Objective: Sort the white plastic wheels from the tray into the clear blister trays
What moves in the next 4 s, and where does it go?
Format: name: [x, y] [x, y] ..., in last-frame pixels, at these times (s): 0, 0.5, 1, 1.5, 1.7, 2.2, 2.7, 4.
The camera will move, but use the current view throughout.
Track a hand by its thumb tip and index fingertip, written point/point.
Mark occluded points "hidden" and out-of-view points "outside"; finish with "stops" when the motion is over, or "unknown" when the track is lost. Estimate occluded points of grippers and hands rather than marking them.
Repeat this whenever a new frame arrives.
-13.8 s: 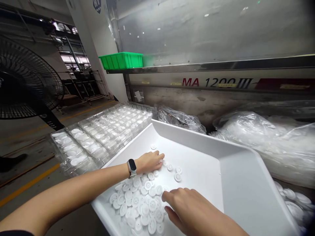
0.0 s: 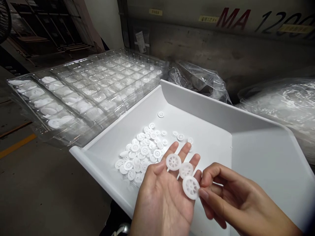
white spoked plastic wheel: [173, 162] [174, 160] [174, 161] [184, 165] [185, 166] stops
white spoked plastic wheel: [186, 170] [186, 170] [187, 171] [196, 177] stops
white spoked plastic wheel: [191, 187] [190, 187] [191, 189] [197, 197] [198, 199] [198, 198] [199, 200] [197, 198]
left hand: [164, 157]/[176, 141] [164, 156]/[175, 142] [164, 156]/[173, 140] [176, 160]/[186, 146] [178, 161]/[190, 144] [177, 161]/[189, 145] [182, 163]/[195, 144] [178, 163]/[188, 151]

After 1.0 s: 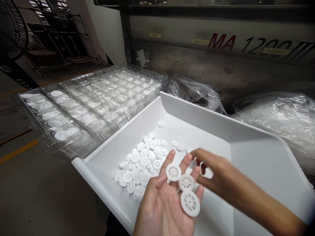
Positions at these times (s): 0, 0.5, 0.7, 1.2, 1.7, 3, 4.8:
white spoked plastic wheel: [173, 172] [183, 177] [184, 178] [183, 178] [185, 180] [184, 180] [180, 180]
white spoked plastic wheel: [186, 183] [195, 190] [196, 190] [196, 190] [197, 192] [196, 192] [195, 182]
white spoked plastic wheel: [190, 203] [196, 211] [197, 213] [197, 212] [198, 214] [196, 212] hidden
left hand: [164, 168]/[172, 151] [175, 173]/[185, 158] [177, 173]/[188, 156] [176, 173]/[188, 157] [180, 176]/[193, 156] [177, 175]/[186, 162] [168, 168]/[187, 159]
right hand: [191, 170]/[193, 166] [207, 181]/[198, 169] [213, 181]/[197, 174] [216, 182]/[209, 176] [204, 178]/[197, 152] [199, 161]/[199, 167] unknown

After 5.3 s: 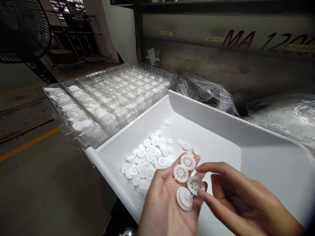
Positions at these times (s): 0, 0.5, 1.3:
white spoked plastic wheel: [181, 173] [183, 175] [191, 184]
white spoked plastic wheel: [202, 186] [203, 192] [207, 197]
white spoked plastic wheel: [185, 198] [187, 199] [193, 206]
white spoked plastic wheel: [188, 162] [191, 163] [202, 169]
left hand: [175, 163]/[191, 152] [175, 165]/[190, 156] [184, 167]/[200, 161]

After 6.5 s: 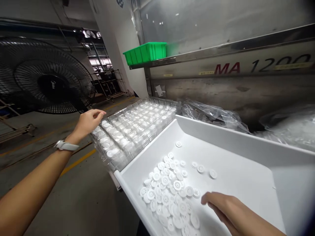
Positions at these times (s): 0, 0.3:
left hand: [108, 116]/[105, 114] [123, 136]/[127, 132]
right hand: [214, 205]/[202, 201] [191, 220]/[191, 181]

